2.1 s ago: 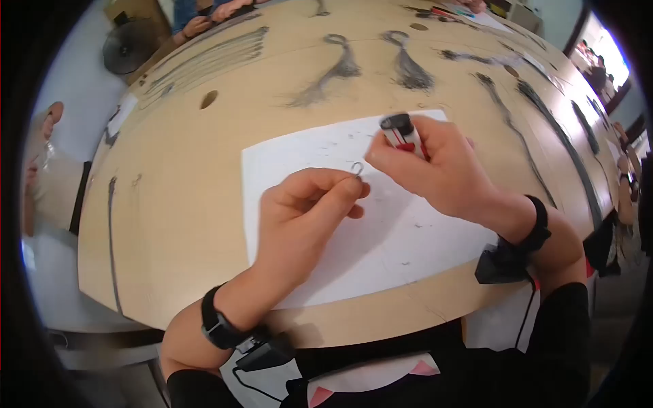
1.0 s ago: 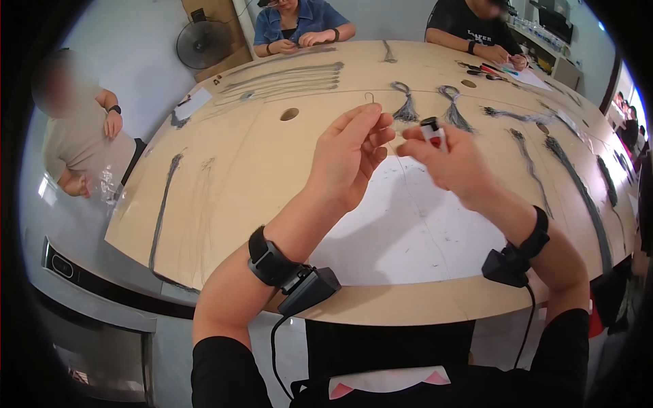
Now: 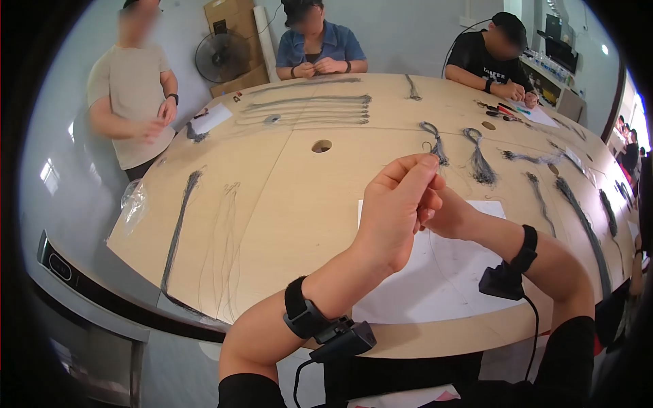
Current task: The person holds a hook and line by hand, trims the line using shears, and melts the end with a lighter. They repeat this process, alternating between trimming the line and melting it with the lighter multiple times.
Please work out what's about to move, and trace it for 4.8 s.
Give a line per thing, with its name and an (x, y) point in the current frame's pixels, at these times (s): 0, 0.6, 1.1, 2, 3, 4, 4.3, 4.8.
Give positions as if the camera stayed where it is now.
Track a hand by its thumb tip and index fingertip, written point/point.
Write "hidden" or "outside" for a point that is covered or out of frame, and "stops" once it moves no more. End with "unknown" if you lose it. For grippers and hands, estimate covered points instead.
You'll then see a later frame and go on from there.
white and red lighter: (334, 245) (254, 224) (218, 224) (227, 217) (442, 216) (548, 232) (544, 241) (547, 227)
fishing hook with line: (426, 147) (411, 143) (258, 174) (131, 215) hidden hidden hidden hidden
left hand: (426, 160)/(431, 165) (409, 153)/(417, 156) (352, 168)/(376, 179) (130, 225)/(135, 223) (57, 187)/(65, 178) (231, 173)/(226, 163) (390, 237)/(405, 205) (479, 280)/(486, 262)
right hand: (405, 208)/(405, 214) (272, 220)/(255, 212) (234, 224)/(234, 221) (244, 212)/(237, 209) (447, 217)/(434, 206) (542, 242)/(543, 228) (535, 255)/(538, 244) (536, 235)/(541, 229)

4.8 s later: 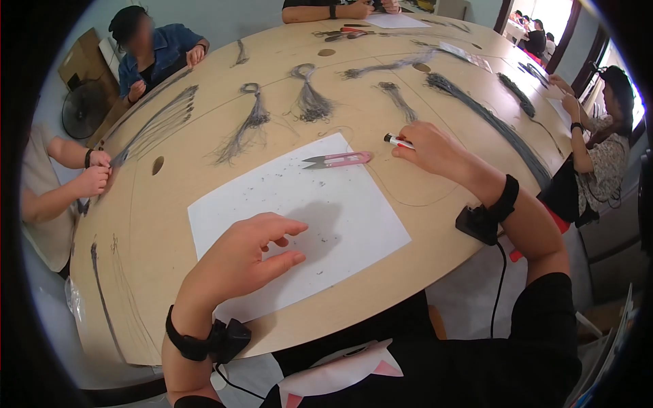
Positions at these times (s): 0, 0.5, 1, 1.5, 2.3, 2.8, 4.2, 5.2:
white and red lighter: (401, 143) (370, 148) stops
fishing hook with line: hidden hidden hidden (242, 165) (246, 201) (254, 204) hidden (230, 188)
left hand: (298, 258)/(303, 231) (264, 219)/(269, 215) (265, 222)/(268, 216) (240, 202)/(243, 178) (237, 203)/(241, 203) (242, 203)/(252, 210) (164, 187)/(170, 186) (212, 194)/(223, 191)
right hand: (401, 153)/(407, 143) (321, 126)/(322, 122) (334, 130)/(339, 123) (245, 152)/(254, 134) (248, 186)/(244, 182) (249, 187)/(245, 179) (321, 114)/(307, 104) (259, 184)/(252, 175)

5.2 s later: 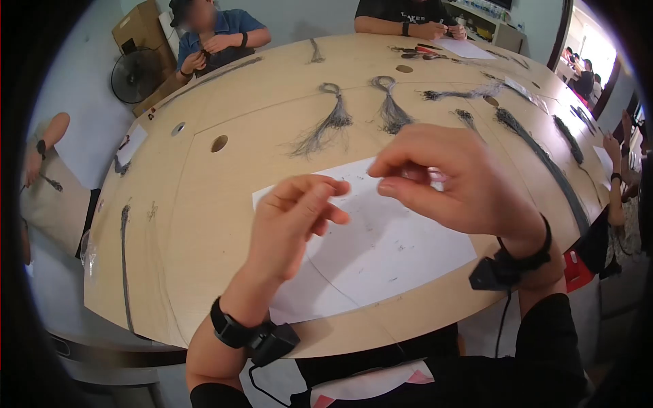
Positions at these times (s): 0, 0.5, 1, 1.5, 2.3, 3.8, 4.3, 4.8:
fishing hook with line: (338, 183) (343, 192) (348, 191) (352, 196) (338, 186) (336, 182) (351, 194) (346, 192)
pink-handled thread snips: (426, 175) (426, 175) (426, 175) hidden hidden (417, 180) (378, 166) (367, 183)
left hand: (317, 185)/(326, 184) (336, 196)/(348, 194) (337, 195)/(350, 196) (345, 200)/(356, 197) (336, 195)/(346, 200) (328, 190)/(338, 197) (342, 200)/(354, 206) (343, 204)/(351, 204)
right hand: (398, 186)/(391, 175) (384, 181)/(374, 172) (379, 183)/(373, 179) (370, 195)/(364, 191) (370, 185)/(369, 183) (431, 174)/(433, 164) (376, 186)/(371, 181) (360, 195)/(364, 192)

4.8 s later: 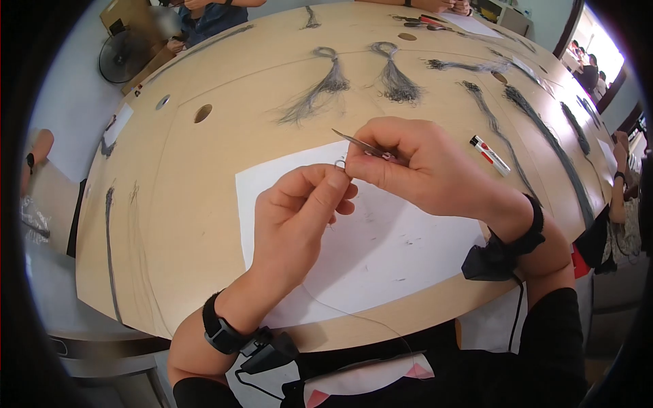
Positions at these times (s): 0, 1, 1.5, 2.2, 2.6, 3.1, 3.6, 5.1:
pink-handled thread snips: (373, 151) (359, 168) (358, 170) (375, 161) (388, 174) (366, 167) stops
left hand: (337, 179)/(347, 179) (326, 179)/(345, 170) (327, 178)/(342, 174) (333, 183)/(339, 179) (339, 187)/(347, 187) (324, 182)/(338, 183) (330, 188)/(343, 184) (330, 181)/(342, 176)
right hand: (360, 168)/(364, 164) (354, 192)/(354, 160) (354, 195)/(360, 170) (365, 184)/(357, 154) (370, 186)/(368, 168) (356, 201)/(360, 162) stops

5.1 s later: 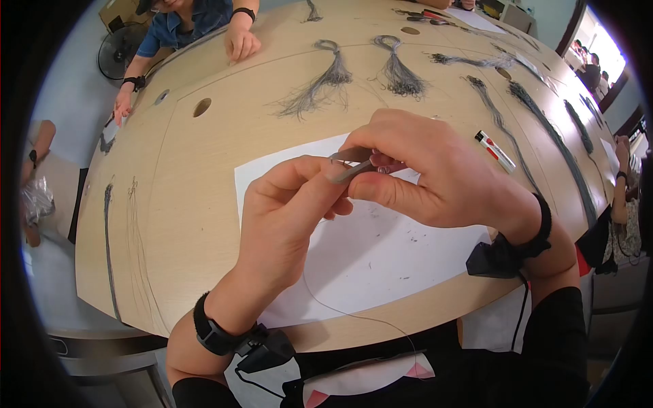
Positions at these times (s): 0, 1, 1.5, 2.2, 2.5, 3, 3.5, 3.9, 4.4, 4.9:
pink-handled thread snips: (369, 161) (375, 149) (394, 179) (359, 166) (363, 165) (383, 181) (365, 168) (363, 168) (362, 165) (392, 156)
left hand: (329, 175)/(343, 170) (340, 172)/(349, 171) (339, 179)/(347, 179) (326, 170)/(337, 178) (331, 174)/(340, 183) (328, 170)/(339, 174) (334, 178)/(343, 185) (339, 179)/(345, 185) stops
right hand: (361, 195)/(368, 162) (360, 178)/(364, 160) (374, 183)/(371, 165) (354, 194)/(342, 148) (358, 192)/(346, 145) (370, 192)/(368, 172) (357, 201)/(353, 157) (360, 195)/(364, 165) (364, 187)/(374, 166) (368, 179)/(367, 158)

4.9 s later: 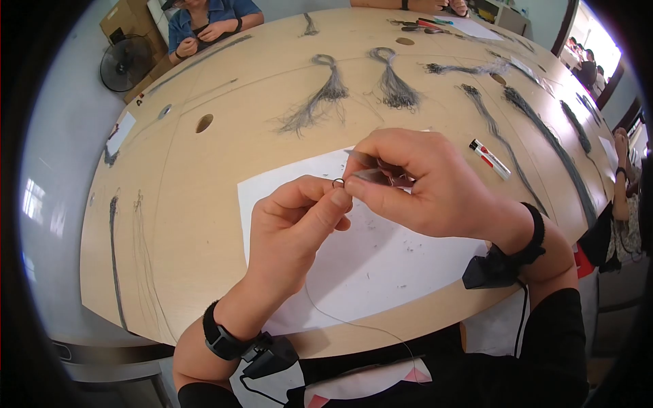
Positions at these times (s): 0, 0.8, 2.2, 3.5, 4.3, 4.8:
fishing hook with line: (339, 183) (338, 188) (332, 187) (346, 189) (323, 176) (343, 187)
pink-handled thread snips: (385, 172) (365, 187) (367, 184) (388, 177) (362, 173) (385, 185)
left hand: (337, 195)/(343, 195) (338, 199)/(345, 201) (331, 194)/(338, 196) (344, 203)/(349, 201) (322, 190)/(333, 191) (342, 200)/(348, 204)
right hand: (362, 195)/(361, 175) (355, 215)/(354, 182) (359, 217)/(361, 181) (351, 196)/(351, 187) (364, 202)/(350, 160) (369, 192)/(365, 182)

